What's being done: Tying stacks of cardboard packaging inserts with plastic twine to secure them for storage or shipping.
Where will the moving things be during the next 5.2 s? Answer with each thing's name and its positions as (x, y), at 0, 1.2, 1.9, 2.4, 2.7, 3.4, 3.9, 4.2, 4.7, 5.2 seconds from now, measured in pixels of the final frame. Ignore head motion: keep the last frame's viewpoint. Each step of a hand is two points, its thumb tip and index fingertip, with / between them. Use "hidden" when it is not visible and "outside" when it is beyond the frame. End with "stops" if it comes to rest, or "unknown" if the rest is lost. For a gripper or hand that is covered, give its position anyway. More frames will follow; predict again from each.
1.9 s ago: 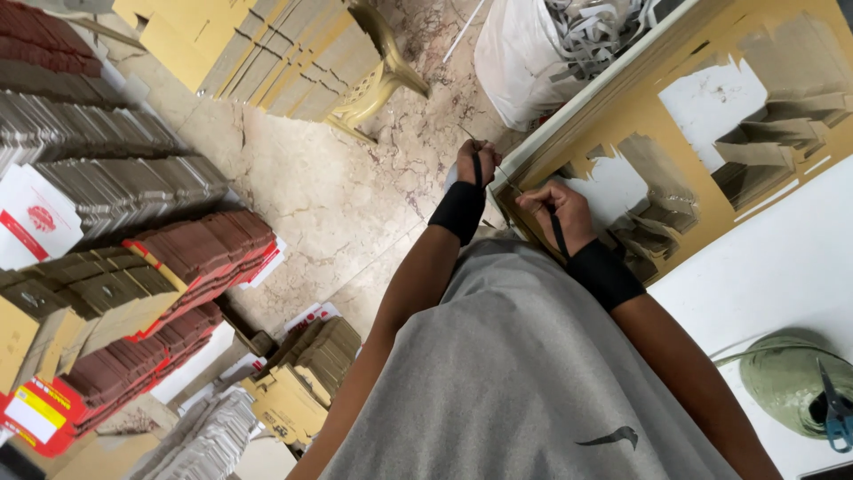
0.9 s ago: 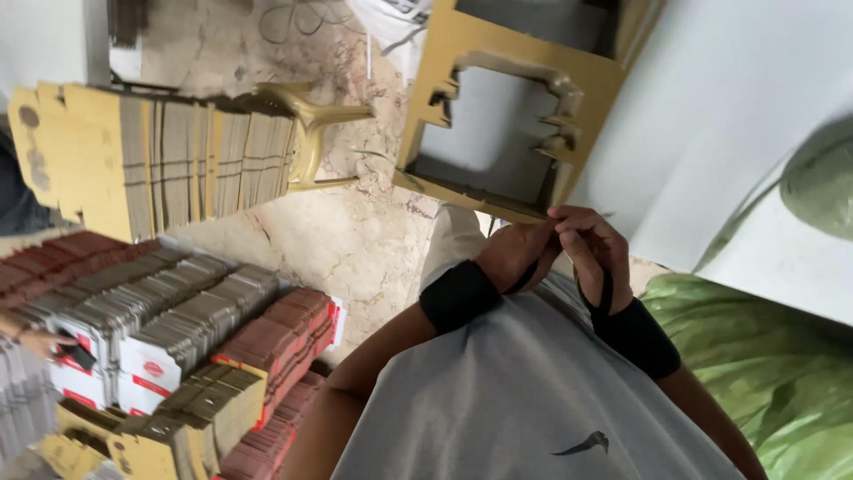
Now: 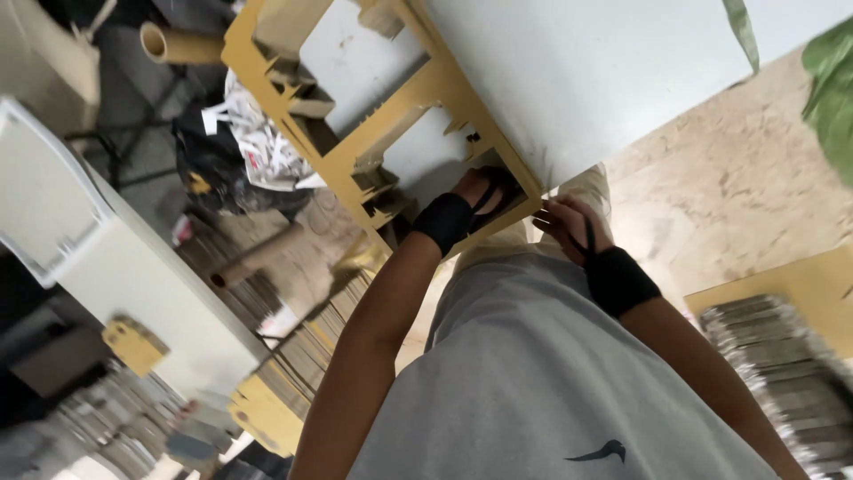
short piece of green plastic twine: (546, 193) (542, 189) (541, 192) (529, 195) (530, 197) (548, 179) (523, 198) (525, 201) (530, 195) (535, 202)
left hand: (508, 184)/(501, 195) (513, 183)/(501, 181) (511, 185)/(500, 186) (505, 186)/(495, 188) (501, 184)/(493, 187) (489, 223)/(484, 232) (518, 207)/(511, 205) (529, 218)/(520, 202) (521, 192)/(520, 190) (530, 202)/(530, 199)
right hand: (544, 203)/(545, 204) (541, 202)/(543, 205) (539, 206)/(541, 212) (524, 208)/(520, 208) (523, 212)/(526, 205) (590, 176)/(598, 177) (532, 189)/(530, 187) (534, 185)/(540, 188) (530, 203)/(528, 204) (529, 210)/(532, 214)

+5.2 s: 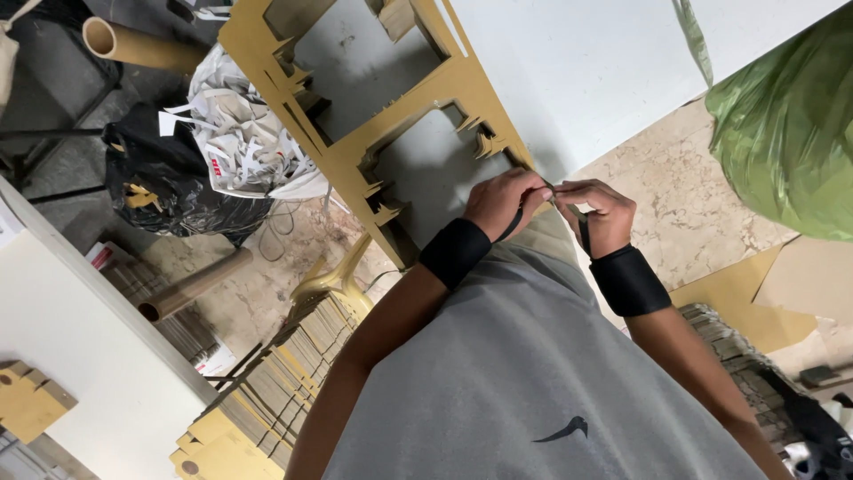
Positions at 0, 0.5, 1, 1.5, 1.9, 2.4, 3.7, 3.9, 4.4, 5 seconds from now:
stack of brown die-cut cardboard inserts: (386, 120) (386, 120) (386, 120) (386, 120) (386, 120) (402, 110) (385, 123) stops
short piece of green plastic twine: (552, 191) (549, 187) (540, 192) (534, 191) (551, 183) (539, 183) (542, 159) (540, 154) (540, 165) (548, 172)
left hand: (545, 192)/(542, 191) (518, 200)/(509, 208) (511, 175)/(516, 198) (501, 171)/(506, 193) (538, 190)/(513, 187) (531, 190)/(515, 183) (543, 177)/(518, 151) (544, 168)/(520, 146) (532, 184)/(521, 171) (525, 168)/(528, 173)
right hand: (548, 197)/(553, 200) (579, 167)/(577, 168) (572, 146)/(559, 146) (573, 141)/(558, 141) (569, 146)/(559, 154) (548, 174)/(539, 170) (551, 170)/(545, 152) (550, 164)/(547, 156) (563, 163)/(551, 164) (560, 149)/(567, 166)

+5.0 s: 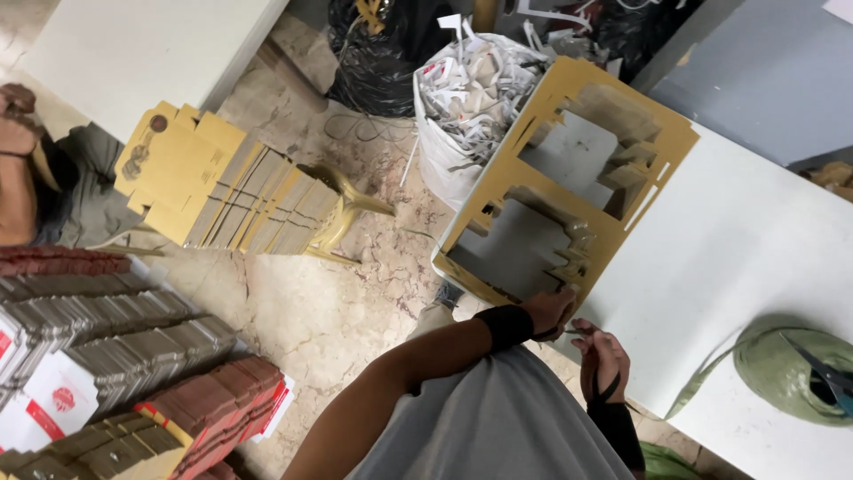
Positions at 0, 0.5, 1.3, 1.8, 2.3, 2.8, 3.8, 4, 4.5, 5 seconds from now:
short piece of green plastic twine: (573, 331) (569, 322) (571, 330) (578, 323) (579, 320) (565, 337) (571, 331) (570, 327) (566, 329) (555, 322)
left hand: (567, 312)/(564, 316) (568, 316)/(559, 315) (569, 326)/(564, 324) (569, 333)/(566, 326) (569, 334)/(561, 327) (566, 325)/(552, 327) (572, 317)/(551, 318) (578, 320)/(558, 318) (575, 307)/(565, 318) (559, 286)/(546, 299)
right hand: (594, 331)/(585, 342) (562, 326)/(572, 315) (575, 330)/(570, 337) (578, 324)/(573, 337) (588, 319)/(580, 318) (565, 344)/(572, 337) (585, 325)/(574, 342) (583, 329)/(575, 336) (593, 335)/(584, 343) (597, 348)/(594, 359)

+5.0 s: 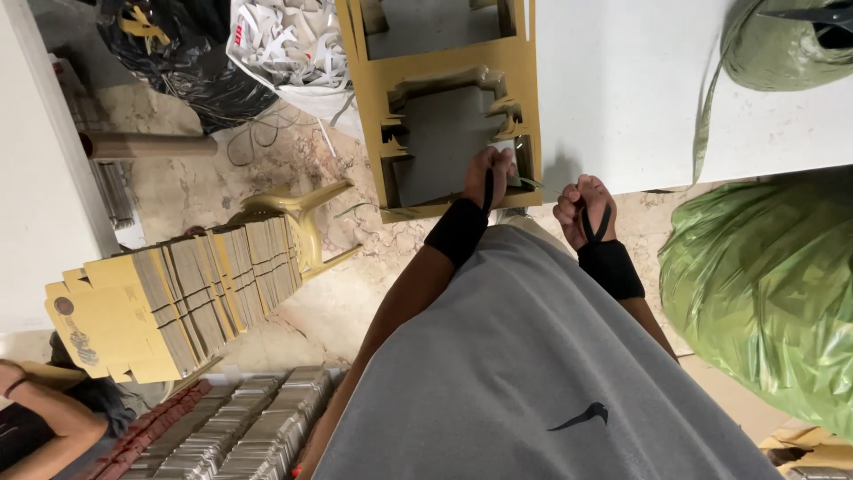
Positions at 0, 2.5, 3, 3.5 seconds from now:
stack of brown die-cut cardboard inserts: (446, 67) (437, 81) (441, 86) (501, 83)
left hand: (508, 147)/(506, 169) (371, 190)/(389, 185) (383, 205)/(393, 192) (527, 193)/(533, 190)

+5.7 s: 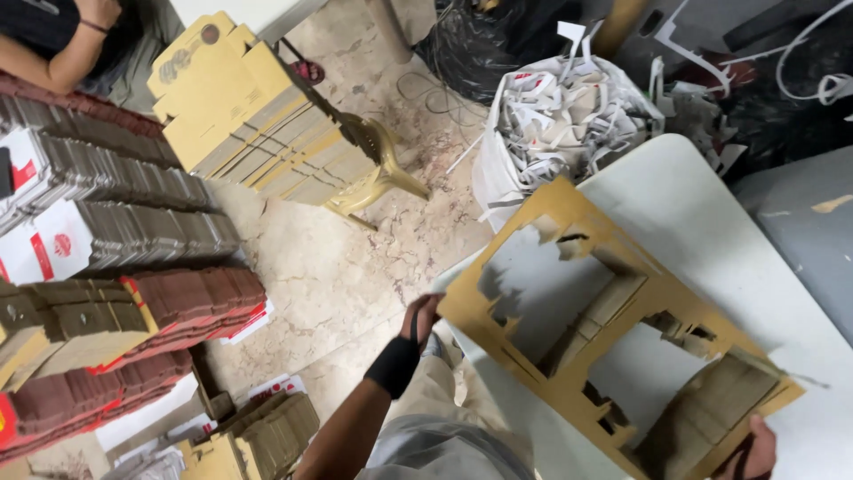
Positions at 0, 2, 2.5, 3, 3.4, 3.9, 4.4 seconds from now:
stack of brown die-cut cardboard inserts: (616, 333) (637, 396) (650, 395) (640, 398) stops
left hand: (442, 295)/(450, 296) outside/(493, 437) outside/(501, 446) outside outside outside outside

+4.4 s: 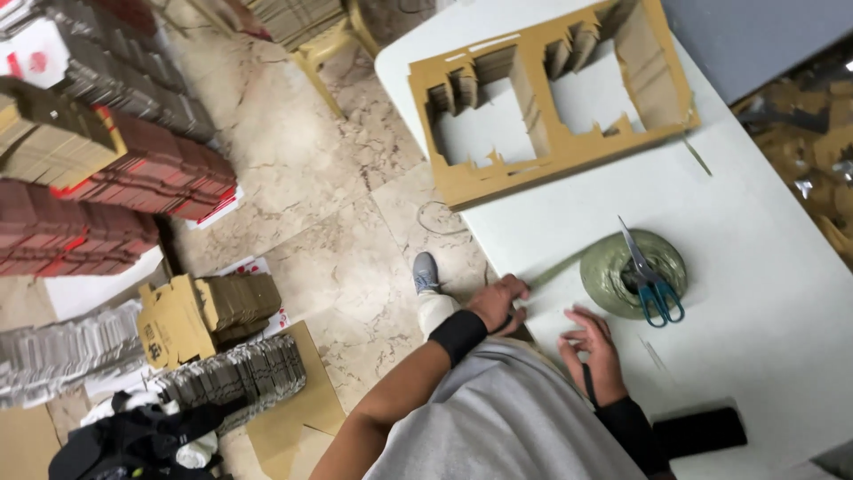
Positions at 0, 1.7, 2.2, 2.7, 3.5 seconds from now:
long green twine strand on a spool: (553, 272) (376, 312) (333, 289) (351, 274) (451, 167)
left hand: (520, 311)/(524, 299) (318, 299)/(316, 298) (261, 278)/(256, 288) (274, 252)/(274, 255) (444, 150)/(442, 148)
right hand: (562, 342)/(566, 316) (360, 300)/(375, 278) unknown

